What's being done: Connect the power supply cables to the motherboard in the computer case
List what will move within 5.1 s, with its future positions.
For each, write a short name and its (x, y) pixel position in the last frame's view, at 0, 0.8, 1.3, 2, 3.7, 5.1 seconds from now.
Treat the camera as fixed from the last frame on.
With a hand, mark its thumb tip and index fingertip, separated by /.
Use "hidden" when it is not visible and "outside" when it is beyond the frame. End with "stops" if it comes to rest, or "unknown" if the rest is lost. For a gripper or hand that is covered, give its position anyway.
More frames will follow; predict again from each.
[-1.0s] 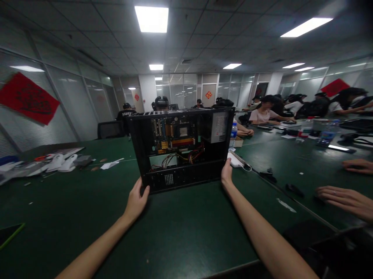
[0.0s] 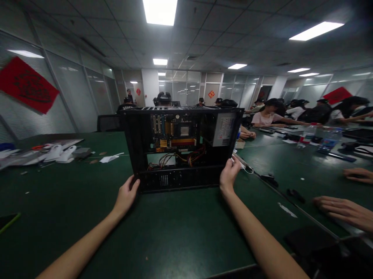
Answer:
multicolored power supply cable bundle: (182, 159) (176, 161) (174, 148) (178, 150) (169, 171) (172, 170)
left hand: (139, 180)/(138, 175) (137, 179)/(136, 175) (157, 147)/(161, 140) (180, 148)/(178, 150) (69, 102)/(84, 97) (83, 117)/(95, 117)
right hand: (232, 160)/(232, 157) (172, 159)/(175, 161) (186, 134)/(183, 140) (186, 137)/(184, 141) (188, 171)/(176, 170) (187, 145)/(189, 148)

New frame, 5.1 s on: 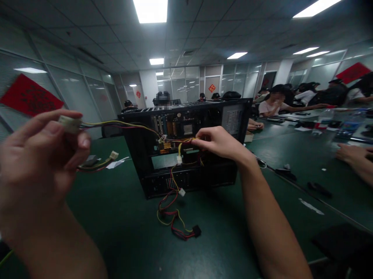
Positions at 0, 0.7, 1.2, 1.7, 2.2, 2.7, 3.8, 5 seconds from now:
multicolored power supply cable bundle: (178, 174) (179, 187) (184, 184) (185, 185) (183, 171) (198, 166) (192, 169) (197, 188)
left hand: (72, 126)/(87, 124) (168, 171)/(166, 171) (182, 167)/(186, 161) (191, 169)/(188, 165) (172, 158)/(178, 158) (194, 176)/(197, 165) (195, 152)/(196, 153) unknown
right hand: (191, 144)/(194, 147) (185, 151)/(182, 153) (200, 156)/(197, 156) (191, 161)/(186, 161) (195, 138)/(196, 142) (196, 136)/(196, 143) (191, 149)/(191, 154) (202, 191)/(201, 192)

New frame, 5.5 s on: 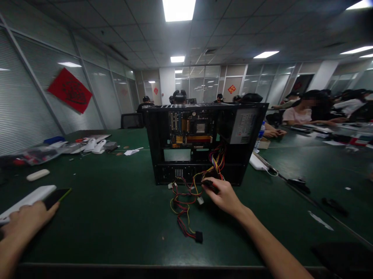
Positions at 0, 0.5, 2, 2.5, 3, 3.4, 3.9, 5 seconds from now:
multicolored power supply cable bundle: (201, 184) (202, 181) (201, 182) (209, 185) (207, 189) (198, 190) (196, 187) (198, 195)
right hand: (205, 186)/(202, 184) (205, 188)/(202, 186) (211, 185)/(208, 181) (213, 205)/(214, 203) (213, 208)/(215, 206) (205, 178)/(208, 175) (197, 166)/(201, 164) (195, 167)/(201, 169)

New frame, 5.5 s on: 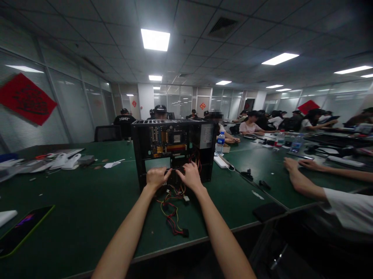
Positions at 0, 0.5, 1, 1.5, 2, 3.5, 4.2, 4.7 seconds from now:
multicolored power supply cable bundle: (176, 194) (176, 194) (176, 194) (176, 194) (176, 194) (176, 194) (190, 195) (191, 189)
right hand: (177, 170)/(180, 172) (186, 165)/(187, 167) (187, 170)/(190, 167) (186, 169)/(190, 167) (188, 169)/(190, 169) (191, 170)/(189, 170) (195, 180)/(193, 179) (199, 188)/(199, 186)

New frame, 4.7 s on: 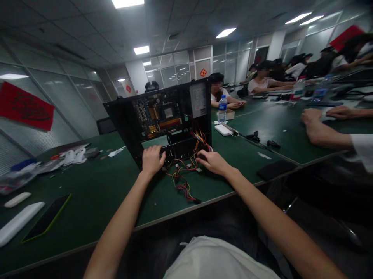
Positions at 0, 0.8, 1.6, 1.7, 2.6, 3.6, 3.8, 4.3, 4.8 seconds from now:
multicolored power supply cable bundle: (189, 163) (187, 159) (188, 153) (188, 147) (186, 143) (185, 138) (186, 139) stops
left hand: (165, 152)/(161, 148) (164, 153)/(163, 146) (166, 147)/(166, 142) (169, 136)/(168, 129) (172, 128)/(168, 111) (173, 127)/(170, 111) (171, 126)/(169, 110) (171, 128)/(171, 113) (174, 130)/(172, 115)
right hand: (196, 160)/(197, 158) (192, 144)/(190, 150) (193, 119)/(189, 131) (185, 111)/(182, 123) (164, 107)/(161, 114) (167, 115)/(162, 102) (168, 122)/(161, 104) (170, 125)/(159, 110) (169, 124)/(160, 112)

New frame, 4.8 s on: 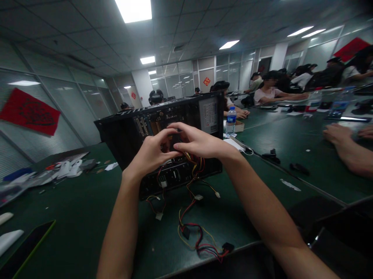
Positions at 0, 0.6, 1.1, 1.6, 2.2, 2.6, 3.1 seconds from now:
multicolored power supply cable bundle: (196, 168) (195, 168) (195, 169) (194, 164) (193, 165) (185, 159) (185, 157)
right hand: (175, 148)/(164, 131) (178, 151)/(164, 134) (177, 151)/(164, 133) (178, 148)/(167, 130) (174, 149)/(165, 131) (179, 156)/(173, 132) (180, 161)/(178, 137)

